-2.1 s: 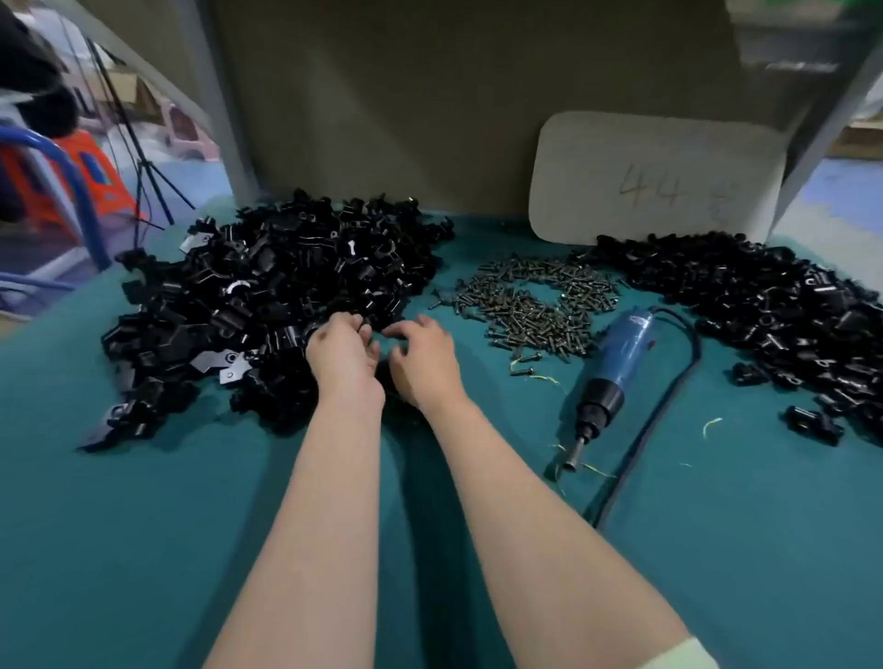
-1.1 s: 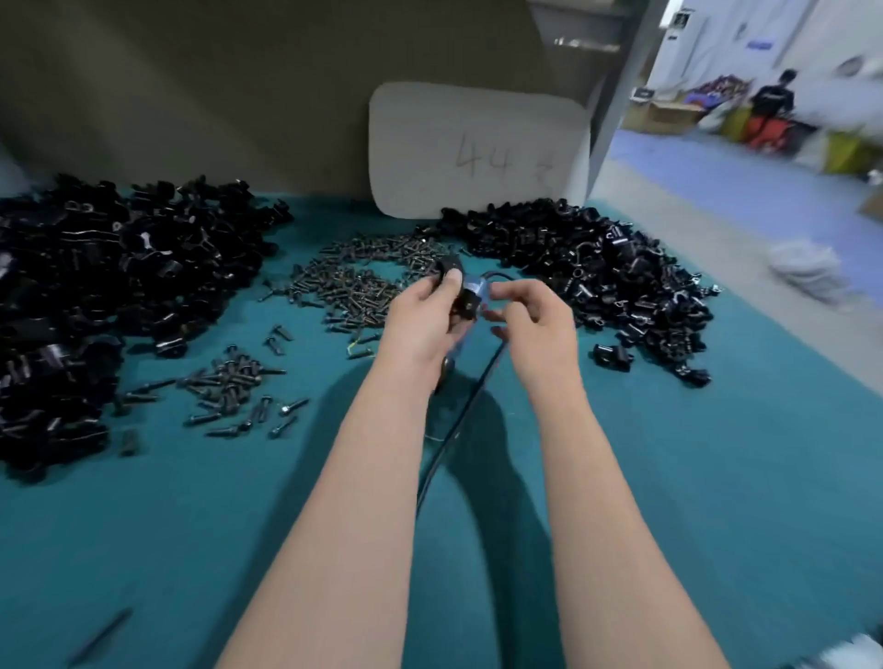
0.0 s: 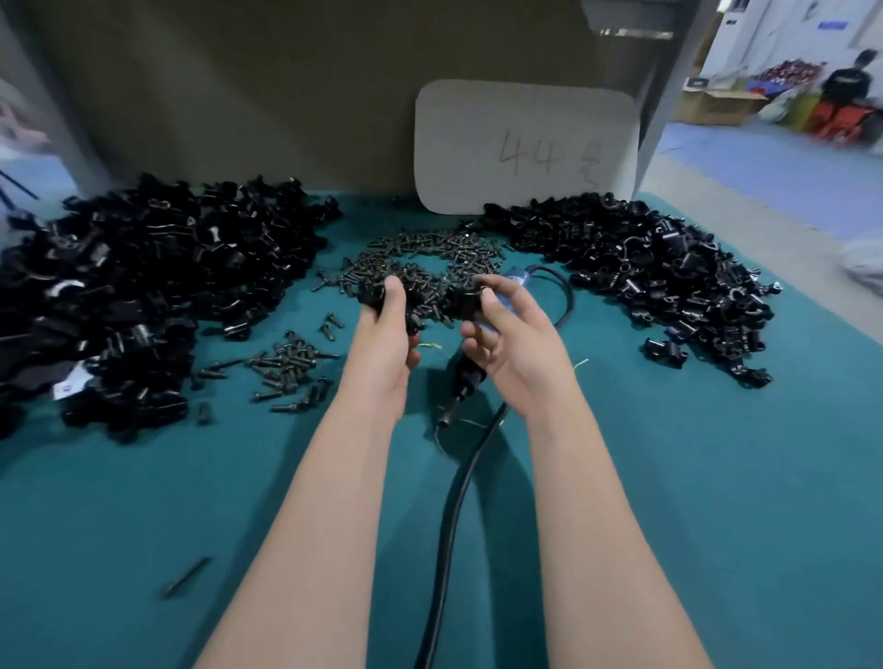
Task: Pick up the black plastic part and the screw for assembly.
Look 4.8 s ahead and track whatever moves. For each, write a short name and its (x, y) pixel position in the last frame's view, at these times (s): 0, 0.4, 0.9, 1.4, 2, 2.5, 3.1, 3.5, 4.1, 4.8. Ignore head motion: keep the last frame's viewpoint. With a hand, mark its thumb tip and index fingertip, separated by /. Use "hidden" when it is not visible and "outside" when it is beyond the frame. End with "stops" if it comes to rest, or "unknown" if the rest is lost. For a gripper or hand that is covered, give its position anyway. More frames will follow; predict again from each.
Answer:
black plastic bracket with tab: (384, 298) (360, 328) (377, 331) (376, 333) (318, 326) (349, 333) (366, 343) stops
small black plastic clamp piece: (465, 302) (396, 338) (391, 331) (390, 332) (335, 334) (358, 323) (378, 343) stops
dark metal screw: hidden hidden hidden hidden hidden (401, 336) (376, 326) (373, 329) stops
left hand: (388, 276)/(407, 293) (328, 308)/(345, 291) (402, 337)/(397, 310) (401, 331)/(395, 318) (321, 315)/(334, 314) (366, 315)/(373, 327) (388, 325)/(372, 351) (386, 330)/(372, 350) (387, 335)/(371, 354) (373, 341)/(366, 352)
right hand: (479, 292)/(476, 281) (396, 307)/(398, 308) (402, 317)/(398, 305) (400, 316)/(396, 306) (406, 340)/(400, 329) (412, 308)/(413, 302) (388, 319)/(384, 319) (384, 324)/(380, 321) (381, 318)/(388, 326) (380, 314)/(379, 312)

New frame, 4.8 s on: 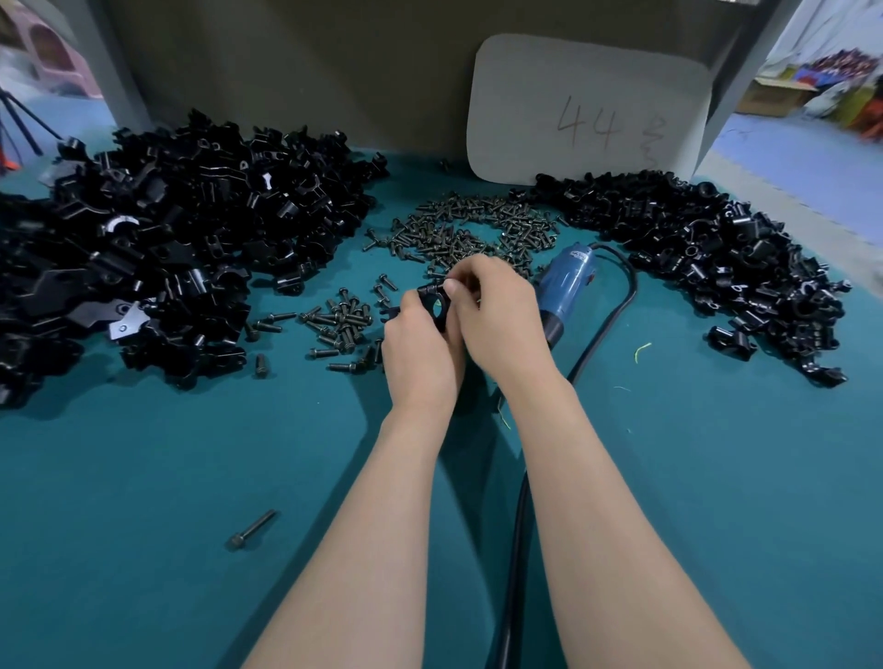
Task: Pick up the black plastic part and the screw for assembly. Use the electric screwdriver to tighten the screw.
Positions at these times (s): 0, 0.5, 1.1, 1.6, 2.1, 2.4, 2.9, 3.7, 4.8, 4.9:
blue electric screwdriver: (557, 295) (557, 295) (557, 295) (557, 295) (557, 295) (557, 295) (557, 295) (633, 305) (608, 307) (611, 305)
black plastic bracket with tab: (429, 303) (395, 280) (402, 286) (411, 287) (403, 291) (413, 292) (424, 292) (415, 299) stops
small black plastic clamp piece: (441, 305) (420, 294) (423, 297) (422, 282) (414, 283) (422, 286) (434, 287) (429, 303) stops
left hand: (440, 305)/(430, 316) (412, 267)/(420, 277) (418, 273)/(426, 282) (438, 279)/(440, 280) (428, 277)/(434, 286) (437, 273)/(443, 284) (446, 272)/(452, 279) (432, 297)/(409, 281) (436, 298)/(403, 287) (431, 297)/(398, 285)
right hand: (452, 276)/(449, 275) (499, 275)/(492, 265) (470, 299)/(471, 286) (466, 299)/(457, 296) (448, 293)/(443, 288) (453, 276)/(464, 306) (468, 268)/(474, 313) (636, 264)/(617, 273) (653, 274)/(606, 273) (652, 273)/(609, 273)

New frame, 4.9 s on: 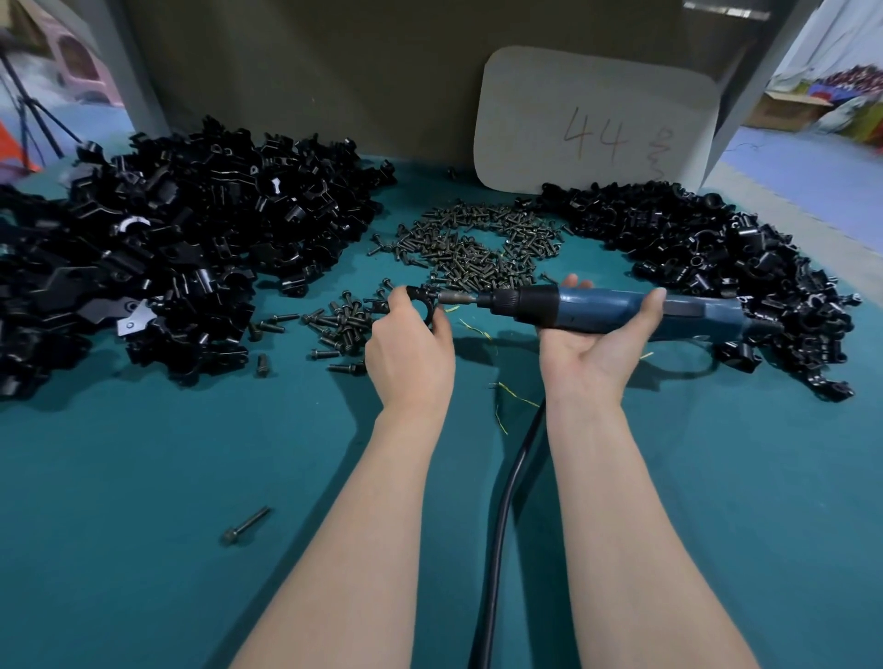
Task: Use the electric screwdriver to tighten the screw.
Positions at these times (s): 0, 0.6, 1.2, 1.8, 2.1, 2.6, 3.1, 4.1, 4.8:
blue electric screwdriver: (610, 312) (607, 304) (616, 284) (623, 269) (633, 262) (615, 278) (559, 317) (569, 320) (569, 320)
black plastic bracket with tab: (415, 302) (413, 301) (412, 301) (412, 306) (419, 312) (386, 283) (411, 297) (405, 290) (419, 291)
small black plastic clamp piece: (429, 308) (426, 305) (427, 305) (429, 311) (430, 319) (409, 294) (425, 304) (430, 297) (429, 282)
dark metal screw: hidden hidden hidden hidden hidden (475, 370) (475, 370) (449, 292) (456, 293)
left hand: (431, 301)/(400, 289) (428, 299)/(398, 302) (428, 299)/(401, 310) (432, 300)/(408, 316) (439, 313)/(425, 326) (406, 269)/(407, 284) (415, 273)/(437, 292) (421, 279)/(428, 286) (438, 276)/(434, 271)
right hand: (652, 281)/(609, 281) (643, 277)/(607, 275) (646, 253)/(610, 249) (650, 243)/(608, 236) (662, 241)/(618, 230) (634, 229)/(636, 250) (528, 320)/(557, 287) (463, 289)/(450, 290) (462, 288)/(458, 295)

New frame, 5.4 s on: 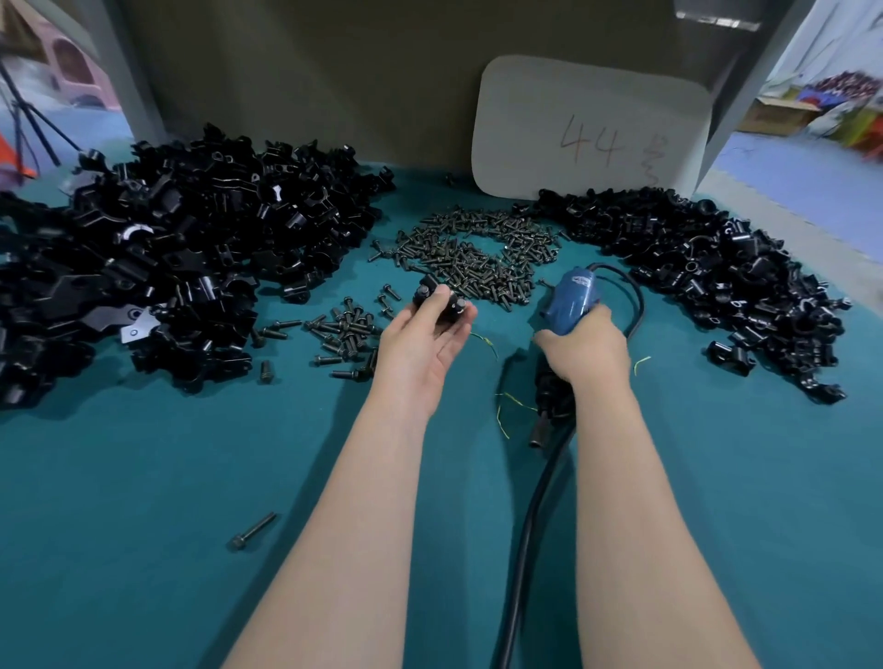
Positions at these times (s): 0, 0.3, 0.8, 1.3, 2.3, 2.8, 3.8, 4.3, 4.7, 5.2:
blue electric screwdriver: (564, 331) (583, 304) (604, 324) (602, 331) (628, 313) (620, 301) (592, 328) (592, 328) (589, 329) (602, 318)
black plastic bracket with tab: (429, 297) (404, 299) (404, 307) (403, 309) (414, 316) (388, 294) (384, 299) (387, 299) (389, 300) (397, 306)
small black plastic clamp piece: (451, 308) (415, 289) (417, 299) (419, 302) (425, 315) (399, 286) (395, 289) (398, 290) (400, 291) (409, 295)
dark metal screw: (446, 308) (440, 312) (440, 324) (444, 325) (452, 338) (424, 309) (420, 312) (422, 312) (424, 315) (433, 318)
left hand: (448, 291)/(449, 296) (429, 292)/(429, 290) (424, 294)/(411, 287) (424, 300)/(402, 294) (435, 313)/(425, 329) (407, 285)/(410, 293) (404, 288)/(405, 291) (408, 289)/(409, 293) (412, 291)/(413, 294) (420, 288)/(421, 297)
right hand: (539, 328)/(583, 316) (555, 300)/(568, 302) (645, 286)/(618, 295) (637, 299)/(610, 308) (669, 277)/(623, 280) (695, 290)/(628, 264) (647, 288)/(622, 297) (636, 288)/(623, 292) (634, 287)/(616, 290) (647, 283)/(623, 287)

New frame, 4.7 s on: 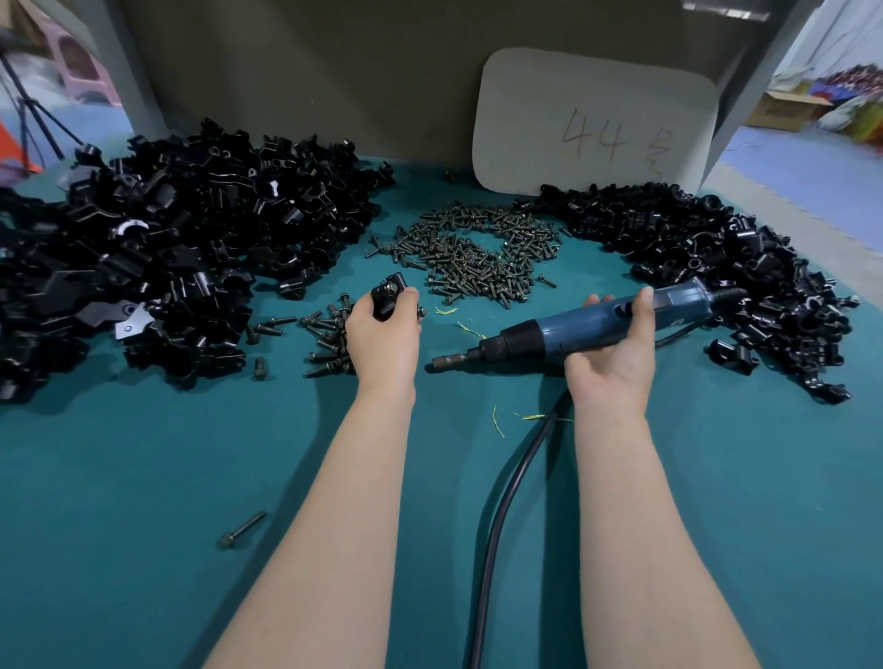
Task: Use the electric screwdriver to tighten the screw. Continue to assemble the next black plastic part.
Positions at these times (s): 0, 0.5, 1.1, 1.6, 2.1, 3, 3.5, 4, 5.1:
blue electric screwdriver: (588, 327) (600, 316) (593, 319) (593, 320) (609, 320) (511, 327) stops
black plastic bracket with tab: (385, 297) (393, 303) (393, 304) (394, 304) (365, 292) (345, 289) (381, 285) (396, 287) (406, 284)
small black plastic clamp piece: (396, 287) (405, 292) (410, 295) (409, 295) (375, 279) (355, 278) (390, 274) (425, 293) (418, 277)
left hand: (408, 288)/(409, 291) (416, 285)/(417, 294) (412, 289)/(398, 287) (412, 289)/(400, 288) (386, 277)/(388, 283) (361, 273)/(354, 276) (400, 271)/(404, 273) (413, 276)/(419, 282) (427, 273)/(419, 268)
right hand: (634, 284)/(616, 287) (647, 280)/(623, 284) (621, 284)/(616, 290) (619, 285)/(615, 290) (657, 275)/(643, 298) (419, 298)/(417, 296) (441, 297)/(454, 296) (468, 286)/(460, 280) (453, 281)/(449, 283)

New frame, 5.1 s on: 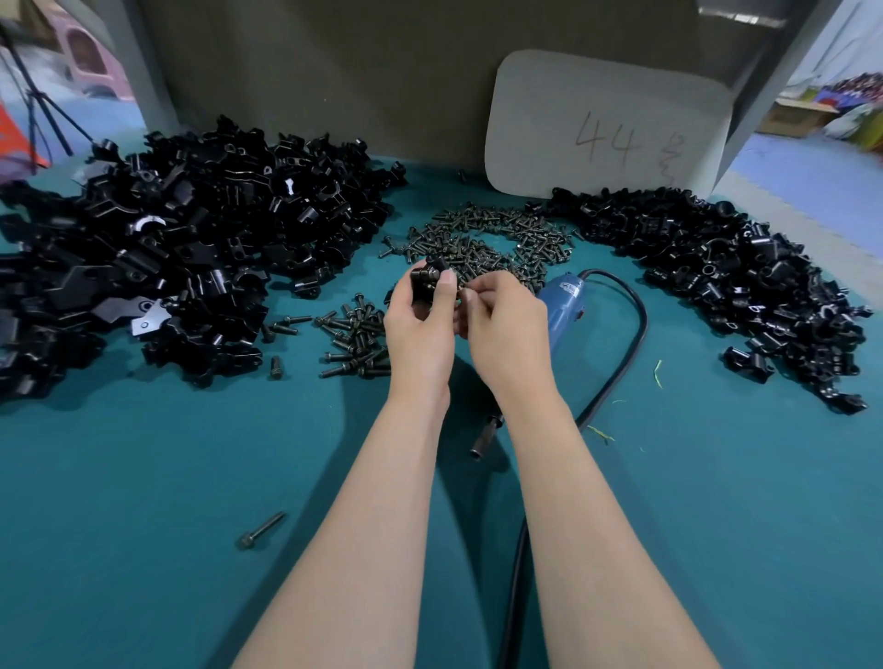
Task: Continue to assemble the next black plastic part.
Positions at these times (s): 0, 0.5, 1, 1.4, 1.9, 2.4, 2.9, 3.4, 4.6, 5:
blue electric screwdriver: (549, 328) (533, 342) (590, 324) (610, 327) (606, 327) (606, 327) (607, 329) (609, 328) (598, 319) (596, 317)
black plastic bracket with tab: (422, 286) (433, 291) (415, 293) (407, 304) (408, 304) (409, 304) (408, 304) (414, 302) (402, 304) (401, 304)
small black plastic clamp piece: (435, 279) (455, 304) (426, 284) (420, 293) (420, 293) (421, 293) (422, 287) (428, 290) (413, 292) (411, 290)
dark metal screw: (461, 292) (468, 299) (452, 306) (446, 315) (444, 318) (445, 318) (448, 315) (457, 314) (442, 317) (440, 315)
left hand: (444, 275)/(436, 270) (451, 286)/(451, 289) (442, 282)/(443, 286) (429, 291)/(409, 283) (430, 291)/(406, 282) (428, 294)/(410, 284) (427, 283)/(412, 281) (437, 294)/(406, 273) (420, 294)/(396, 281) (419, 292)/(396, 281)
right hand: (471, 283)/(466, 285) (517, 320)/(568, 320) (591, 296)/(597, 298) (652, 290)/(630, 299) (643, 290)/(623, 296) (634, 292)/(622, 301) (634, 294)/(624, 303) (641, 293)/(626, 303) stops

